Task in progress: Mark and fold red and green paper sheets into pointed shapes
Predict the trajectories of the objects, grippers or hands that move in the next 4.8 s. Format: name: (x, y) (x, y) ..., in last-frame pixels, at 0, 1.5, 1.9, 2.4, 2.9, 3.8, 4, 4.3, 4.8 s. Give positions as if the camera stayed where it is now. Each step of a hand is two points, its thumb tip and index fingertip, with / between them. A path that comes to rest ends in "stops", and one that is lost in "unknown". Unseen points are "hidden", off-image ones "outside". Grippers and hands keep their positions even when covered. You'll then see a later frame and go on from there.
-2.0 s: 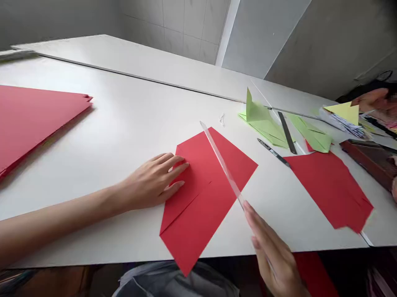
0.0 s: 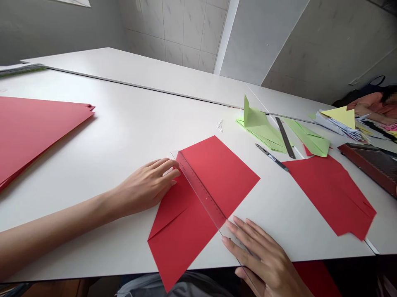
red paper sheet with cut corners: (197, 202) (203, 217) (208, 177) (208, 224) (205, 223) (201, 223) (201, 223) (197, 213) (261, 164)
clear plastic ruler: (208, 202) (255, 171) stops
left hand: (174, 179)/(182, 178) (177, 251)/(209, 239) (180, 152)/(191, 179) (176, 208)/(176, 219) (166, 211)/(137, 238) (173, 180)/(154, 192) (172, 181)/(151, 193) (172, 168)/(150, 182) unknown
right hand: (237, 264)/(222, 241) (244, 261)/(218, 244) (263, 180)/(248, 176) (235, 184)/(242, 194) (230, 184)/(248, 189) (236, 185)/(244, 193) (235, 183)/(242, 191) (233, 182)/(238, 183) (275, 159)/(269, 150)

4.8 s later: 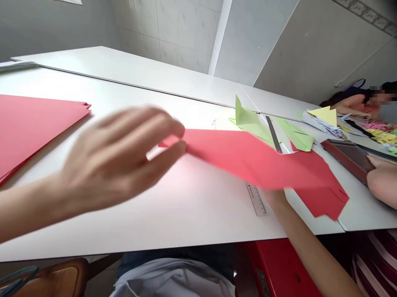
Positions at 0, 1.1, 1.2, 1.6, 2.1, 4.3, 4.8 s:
red paper sheet with cut corners: (248, 157) (174, 157) (164, 157) (222, 207) (304, 179) (310, 183) (310, 183)
rectangular red paper sheet: (27, 128) hidden hidden hidden hidden hidden (172, 182)
clear plastic ruler: (254, 194) (254, 194) (254, 194) (254, 194) (254, 194) (240, 179) (262, 175)
right hand: (258, 151)/(255, 144) (241, 203)/(253, 181) (188, 245)/(209, 179) (249, 184)/(237, 185) (325, 177)/(333, 175) (240, 223)/(249, 188) (287, 221)/(272, 196)

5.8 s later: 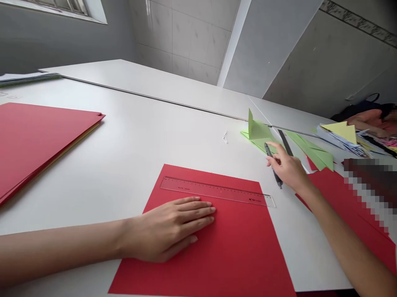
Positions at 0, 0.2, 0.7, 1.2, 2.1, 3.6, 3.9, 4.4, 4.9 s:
rectangular red paper sheet: (208, 227) (216, 230) (217, 226) (216, 234) (209, 216) (224, 177) (220, 178) stops
clear plastic ruler: (217, 192) (217, 192) (213, 196) (232, 188) (209, 201) (204, 225) (194, 217) stops
black and grey pen: (273, 165) (265, 181) (231, 212) (241, 206) (252, 215) (209, 183) (206, 180) stops
left hand: (194, 236)/(219, 221) (203, 251)/(224, 229) (203, 254)/(225, 232) (205, 247)/(228, 226) (214, 228)/(229, 206) (179, 267)/(201, 219) (179, 264)/(200, 218) (173, 257)/(202, 220) (175, 256)/(202, 219)
right hand: (267, 158)/(264, 152) (260, 164)/(253, 167) (227, 210)/(228, 212) (240, 197)/(233, 201) (238, 200)/(237, 201) (204, 192)/(209, 184) (200, 194)/(207, 183) stops

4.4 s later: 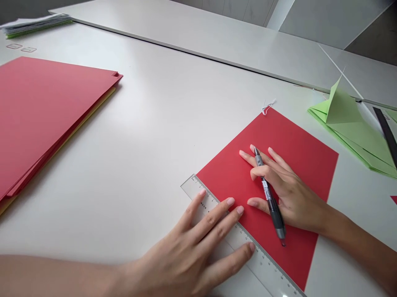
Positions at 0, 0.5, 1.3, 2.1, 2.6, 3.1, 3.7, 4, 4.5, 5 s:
clear plastic ruler: (241, 241) (241, 241) (241, 239) (241, 240) (241, 241) (241, 241) (242, 242) (243, 244) (245, 246) (248, 248)
black and grey pen: (269, 195) (269, 196) (268, 196) (269, 198) (268, 217) (267, 216) stops
left hand: (209, 275)/(255, 249) (213, 279)/(255, 248) (216, 287)/(253, 244) (215, 286)/(254, 245) outside/(253, 244) (222, 296)/(254, 242) outside/(246, 236) (224, 295)/(245, 233) outside/(248, 235) outside/(249, 236)
right hand: (247, 201)/(256, 188) (246, 201)/(255, 188) (246, 201)/(254, 187) (247, 205)/(254, 191) (248, 214)/(246, 206) (248, 214)/(245, 207) stops

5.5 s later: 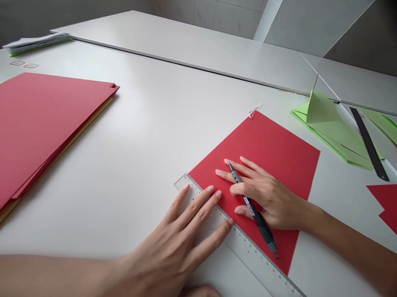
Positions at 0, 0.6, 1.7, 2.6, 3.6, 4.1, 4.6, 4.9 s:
clear plastic ruler: (234, 238) (235, 239) (235, 237) (236, 238) (251, 249) (248, 247) (245, 242) (241, 243)
black and grey pen: (251, 207) (251, 208) (251, 207) (251, 207) (320, 183) (315, 183) (306, 182) (301, 185)
left hand: (214, 288)/(234, 224) (210, 261)/(234, 218) (209, 255)/(235, 216) (207, 253)/(235, 218) (206, 250)/(235, 220) (210, 250)/(238, 219) (211, 250)/(233, 212) (210, 257)/(229, 212)
right hand: (235, 210)/(234, 201) (236, 210)/(235, 202) (235, 209)/(236, 201) (233, 211)/(235, 201) (296, 166)/(285, 167) (279, 169)/(263, 180) (255, 196)/(261, 202) (254, 197)/(259, 208)

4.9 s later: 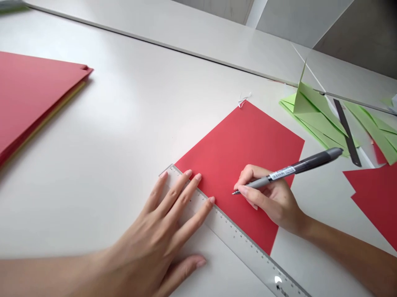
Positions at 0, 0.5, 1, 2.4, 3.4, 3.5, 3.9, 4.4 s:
clear plastic ruler: (226, 231) (226, 232) (226, 231) (229, 222) (228, 219) (228, 219) (228, 218) hidden
black and grey pen: (284, 172) (283, 173) (282, 173) (309, 206) stops
left hand: (196, 247)/(215, 202) (197, 251)/(215, 203) (195, 251)/(214, 203) (202, 245)/(223, 200) (204, 240)/(224, 199) (204, 239)/(224, 198) (209, 247)/(225, 199) unknown
right hand: (239, 187)/(244, 197) (239, 187)/(243, 197) (238, 187)/(243, 197) (248, 213)/(265, 228) stops

